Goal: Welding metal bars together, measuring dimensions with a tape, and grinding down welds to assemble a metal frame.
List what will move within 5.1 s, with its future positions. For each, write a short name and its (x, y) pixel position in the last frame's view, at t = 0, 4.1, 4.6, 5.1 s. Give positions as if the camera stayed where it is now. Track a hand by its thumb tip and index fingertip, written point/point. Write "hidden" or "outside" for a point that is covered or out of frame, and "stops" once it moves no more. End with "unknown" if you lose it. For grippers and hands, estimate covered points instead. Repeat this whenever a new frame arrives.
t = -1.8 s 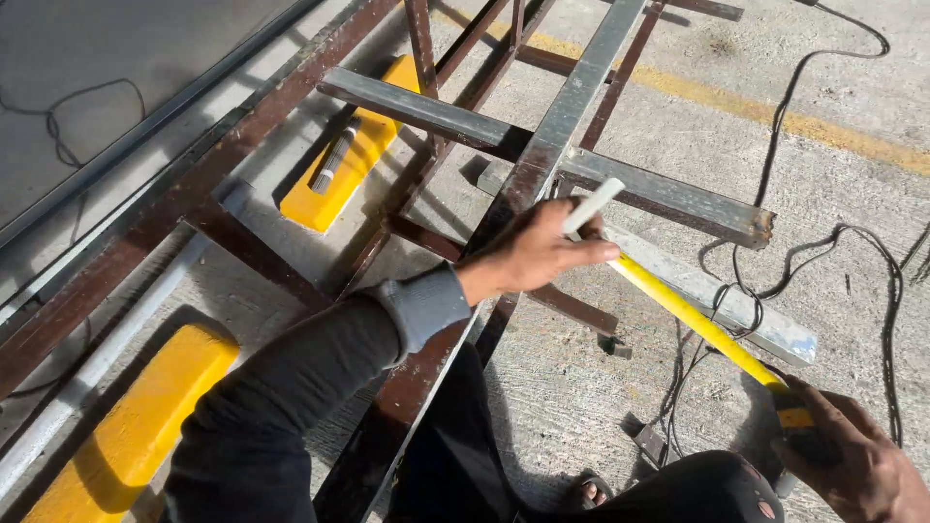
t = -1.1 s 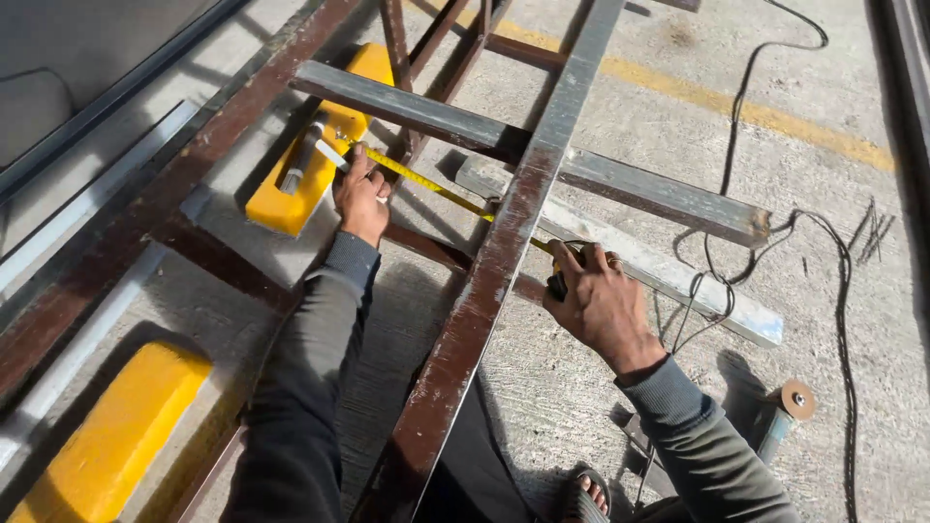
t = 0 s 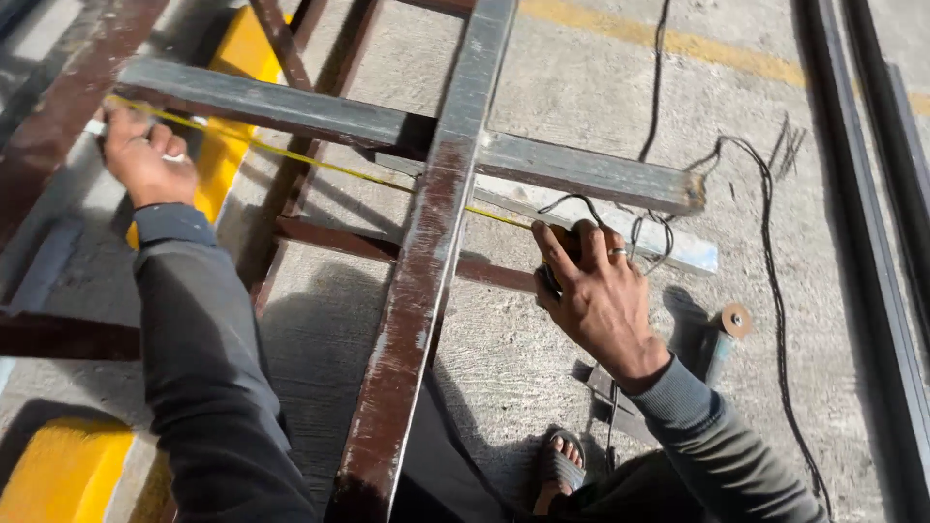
yellow tape measure: (564, 253) (643, 339) stops
white marking stick: (99, 128) (440, 375) (557, 388) (555, 397)
teal angle grinder: (721, 349) (702, 359) (744, 378) (891, 380)
left hand: (119, 98)/(132, 118) (464, 401)/(456, 385) (567, 396)/(561, 376) outside
right hand: (538, 276)/(540, 222) (673, 343)/(701, 336) (737, 369)/(760, 370) outside

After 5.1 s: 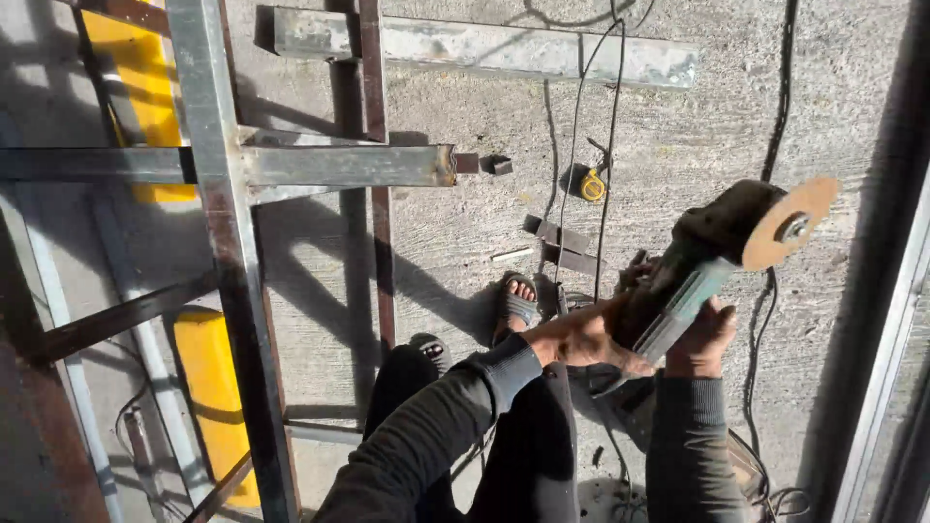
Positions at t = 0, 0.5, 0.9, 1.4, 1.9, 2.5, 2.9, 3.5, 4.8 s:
teal angle grinder: (689, 279) (592, 317) (510, 328) (478, 290) (482, 274) (487, 273) (484, 256) (475, 250) (478, 263)
left hand: (669, 394)/(669, 318) (528, 421)/(527, 347) (301, 313)/(234, 277) (278, 298)/(217, 273) stops
right hand: (736, 289)/(698, 279) (564, 328)/(581, 277) (450, 336)/(520, 302) (428, 310)/(497, 254) (434, 300)/(500, 250) (437, 299)/(505, 251) (438, 282)/(492, 245) (434, 274)/(483, 244) (432, 289)/(488, 250)

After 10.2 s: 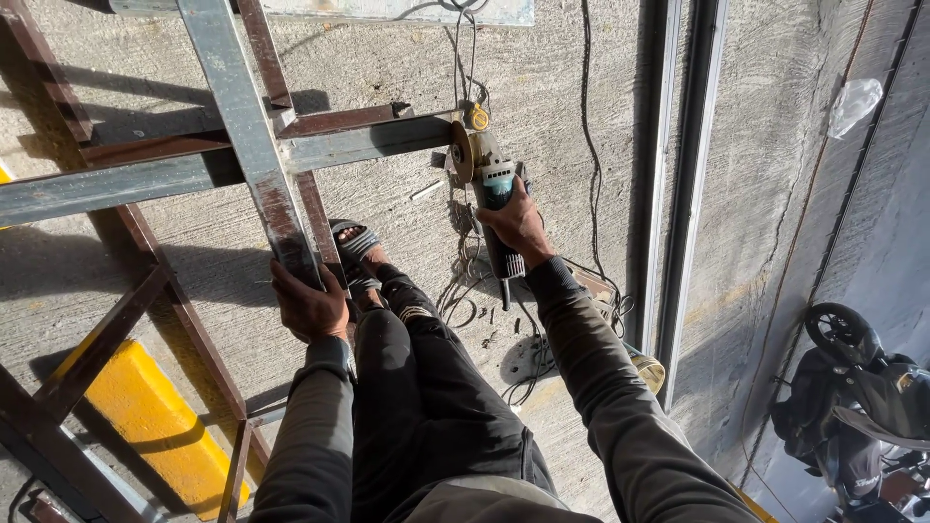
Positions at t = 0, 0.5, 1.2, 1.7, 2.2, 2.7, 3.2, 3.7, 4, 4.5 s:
teal angle grinder: (497, 190) (496, 200) (493, 197) (491, 196) (488, 197) (488, 199) (487, 194) (484, 194) (482, 194) (533, 186)
right hand: (472, 216)/(495, 180) (472, 224)/(492, 196) (470, 218)/(491, 188) (468, 216)/(491, 184) (467, 217)/(490, 189) (466, 219)/(487, 195) (463, 213)/(483, 192) (459, 211)/(479, 191) (457, 211)/(478, 192) (503, 210)/(526, 184)

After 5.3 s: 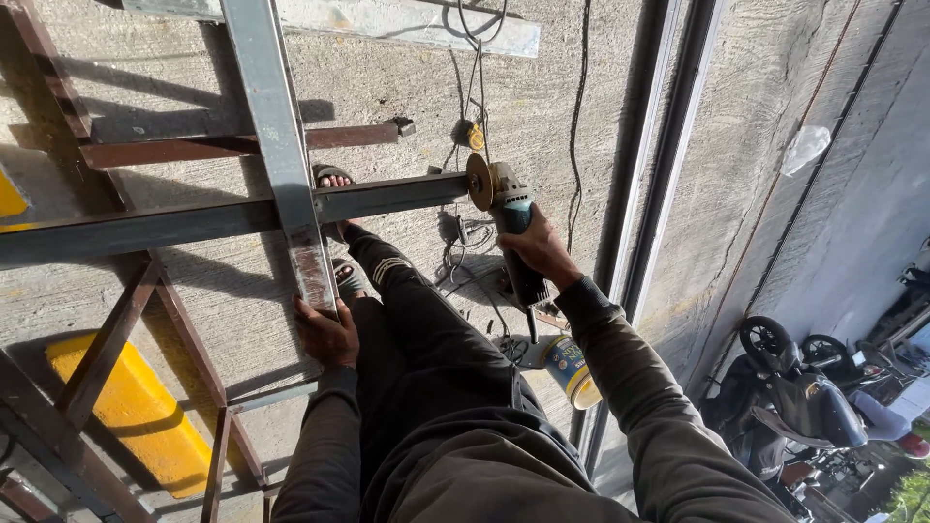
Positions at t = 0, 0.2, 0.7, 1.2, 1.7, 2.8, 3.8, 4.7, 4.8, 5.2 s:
teal angle grinder: (513, 219) (511, 215) (511, 211) (513, 205) (514, 196) (514, 190) (551, 299) (487, 217) (485, 208) (486, 180)
left hand: (339, 301)/(295, 295) (340, 301)/(298, 293) (341, 299)/(300, 292) (342, 297)/(303, 290) (341, 297)/(303, 289) (344, 291)/(304, 285) (523, 351)/(495, 316) (485, 256)/(474, 239) (481, 247)/(472, 232) (474, 213)/(469, 200)
right hand: (492, 244)/(508, 222) (487, 236)/(507, 216) (494, 235)/(514, 217) (496, 230)/(513, 211) (496, 217)/(512, 201) (495, 210)/(508, 196) (545, 295)/(546, 283) (493, 235)/(496, 236) (492, 227)/(499, 227) (496, 209)/(500, 212)

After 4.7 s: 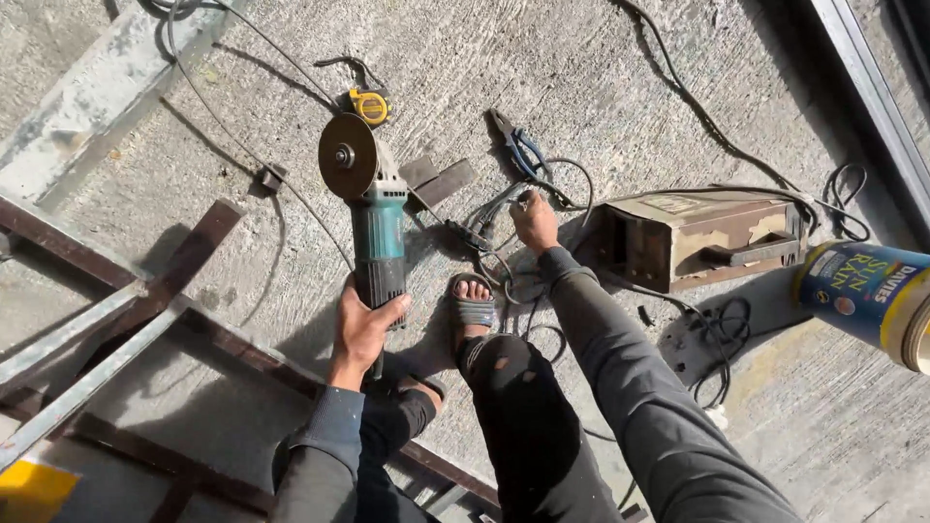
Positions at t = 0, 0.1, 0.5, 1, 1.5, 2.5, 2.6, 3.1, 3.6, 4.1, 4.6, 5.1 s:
teal angle grinder: (376, 225) (369, 210) (340, 163) (326, 164) (320, 176) (298, 146) (304, 151) (340, 164) (273, 317) (175, 371) (43, 404) outside
blue-handled pliers: (519, 147) (519, 147) (513, 140) (447, 165) outside (102, 322) (244, 229) (474, 143) (423, 172) (332, 223) stops
left hand: (416, 298)/(391, 274) (406, 283)/(390, 262) (368, 229)/(361, 209) (362, 218)/(350, 213) (356, 227)/(350, 214) (352, 210)/(346, 194) (349, 203)/(342, 194) (373, 220)/(362, 206) (349, 504)/(239, 395) outside outside outside
right hand: (511, 203)/(521, 200) (513, 188)/(527, 179) (505, 155)/(521, 153) (484, 223)/(478, 198) (152, 300)/(154, 271) (173, 328)/(187, 317) (298, 247)/(304, 237) (445, 153)/(468, 124) (230, 365)/(290, 257) (156, 445)/(198, 337) (25, 494)/(72, 395) outside

